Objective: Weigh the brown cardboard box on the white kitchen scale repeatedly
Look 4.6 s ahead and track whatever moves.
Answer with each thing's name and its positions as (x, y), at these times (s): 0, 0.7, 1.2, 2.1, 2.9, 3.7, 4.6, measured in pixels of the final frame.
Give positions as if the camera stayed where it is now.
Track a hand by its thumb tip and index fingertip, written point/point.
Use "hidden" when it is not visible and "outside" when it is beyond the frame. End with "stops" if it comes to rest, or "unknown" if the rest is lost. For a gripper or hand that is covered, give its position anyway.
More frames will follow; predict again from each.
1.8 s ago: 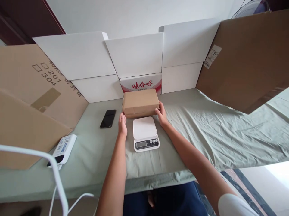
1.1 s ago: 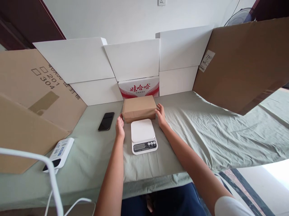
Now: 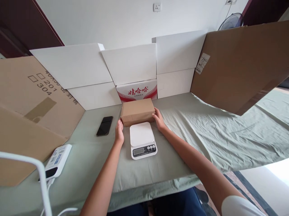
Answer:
small brown cardboard box: (138, 112) (136, 111) (141, 124) stops
left hand: (118, 122)/(121, 117) (108, 132)/(115, 121) (110, 150)/(119, 137) (111, 153)/(118, 139) (108, 152)/(115, 136) (108, 151)/(115, 136) (109, 150)/(118, 137)
right hand: (152, 114)/(152, 107) (155, 122)/(156, 108) (161, 133)/(160, 119) (161, 134)/(160, 119) (167, 128)/(166, 115) (166, 129)/(163, 117) (160, 133)/(160, 117)

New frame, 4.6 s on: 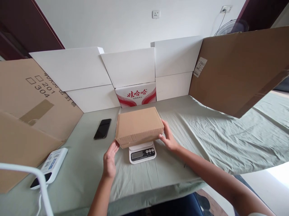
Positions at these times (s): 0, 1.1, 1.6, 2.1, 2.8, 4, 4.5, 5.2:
small brown cardboard box: (139, 127) (137, 114) (137, 114) (138, 111) (137, 128) (137, 129) (137, 128) (136, 109)
left hand: (107, 154)/(116, 140) (114, 124)/(120, 120) (114, 124)/(120, 120) (115, 125)/(119, 119) (106, 154)/(117, 142) (107, 155)/(115, 142) (105, 156)/(115, 142) (108, 130)/(117, 121)
right hand: (159, 136)/(159, 120) (149, 118)/(151, 109) (150, 119)/(150, 110) (153, 120)/(155, 110) (157, 137)/(157, 123) (158, 138)/(159, 122) (157, 139)/(159, 122) (152, 121)/(156, 105)

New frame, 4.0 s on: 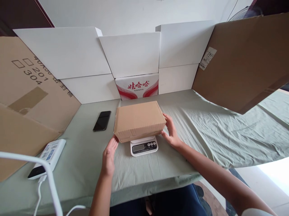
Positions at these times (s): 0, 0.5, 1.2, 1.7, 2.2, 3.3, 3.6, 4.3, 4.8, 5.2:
small brown cardboard box: (139, 121) (139, 121) (139, 101) (139, 105) (138, 106) (137, 107) (140, 120) stops
left hand: (108, 147)/(116, 134) (106, 148)/(116, 135) (109, 121)/(117, 113) (117, 116)/(123, 113) (103, 117)/(113, 111) (107, 133)/(116, 121) (109, 152)/(116, 136) (110, 148)/(117, 135) (98, 150)/(108, 134) (104, 149)/(114, 134)
right hand: (161, 131)/(163, 116) (161, 132)/(162, 115) (156, 114)/(160, 97) (152, 111)/(154, 100) (156, 110)/(158, 101) (157, 120)/(158, 107) (163, 133)/(162, 118) (162, 131)/(162, 118) (172, 123)/(173, 112) (168, 124)/(168, 114)

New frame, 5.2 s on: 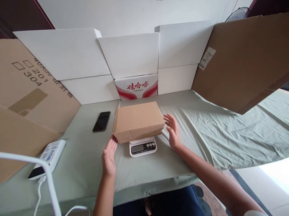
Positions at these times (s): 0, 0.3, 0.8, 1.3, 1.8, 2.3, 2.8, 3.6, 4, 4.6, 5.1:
small brown cardboard box: (138, 122) (138, 122) (138, 122) (138, 115) (138, 103) (138, 106) (138, 106) (139, 107) (138, 104) (139, 118) (139, 122)
left hand: (102, 150)/(113, 135) (105, 148)/(114, 136) (110, 147)/(115, 136) (107, 139)/(113, 130) (116, 115)/(122, 112) (113, 115)/(120, 113) (108, 116)/(116, 113) (117, 115)/(123, 113) (119, 117)/(123, 113) (113, 146)/(117, 132) (114, 146)/(118, 135)
right hand: (167, 125)/(167, 115) (165, 127)/(164, 116) (162, 130)/(161, 117) (161, 125)/(161, 111) (153, 111)/(153, 101) (154, 111)/(155, 101) (156, 109)/(156, 103) (153, 111)/(156, 101) (152, 111)/(153, 102) (158, 132)/(159, 115) (159, 134)/(161, 118)

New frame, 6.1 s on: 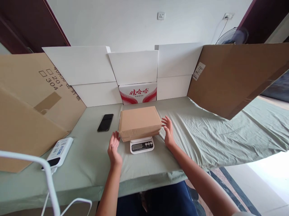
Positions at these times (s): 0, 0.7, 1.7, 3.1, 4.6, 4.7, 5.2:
small brown cardboard box: (140, 123) (140, 115) (138, 110) (138, 109) (139, 121) stops
left hand: (111, 143)/(113, 132) (114, 135)/(118, 128) (111, 118)/(116, 114) (116, 125)/(119, 118) (110, 140)/(116, 135) (110, 140)/(115, 134) (110, 139)/(115, 132)
right hand: (164, 125)/(165, 117) (156, 122)/(157, 111) (153, 113)/(156, 107) (152, 121)/(155, 109) (158, 128)/(157, 118) (159, 129)/(158, 119) (164, 124)/(162, 117)

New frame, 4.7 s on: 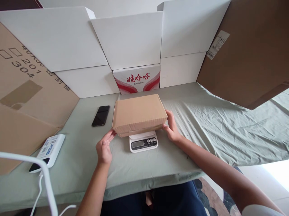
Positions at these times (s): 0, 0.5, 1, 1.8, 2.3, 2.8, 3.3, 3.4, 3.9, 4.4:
small brown cardboard box: (140, 115) (139, 115) (139, 115) (139, 113) (137, 98) stops
left hand: (103, 139)/(111, 131) (103, 138)/(112, 128) (105, 139)/(113, 130) (104, 137)/(113, 129) (112, 109)/(120, 108) (115, 109)/(121, 107) (113, 110)/(120, 107) (115, 110)/(121, 107) (116, 111)/(120, 107) (112, 120)/(116, 110)
right hand: (164, 125)/(163, 111) (171, 119)/(168, 109) (167, 122)/(165, 109) (165, 121)/(163, 107) (153, 103)/(154, 94) (151, 106)/(154, 96) (154, 105)/(156, 96) (153, 106)/(154, 96) (153, 106)/(154, 95) (157, 112)/(160, 97)

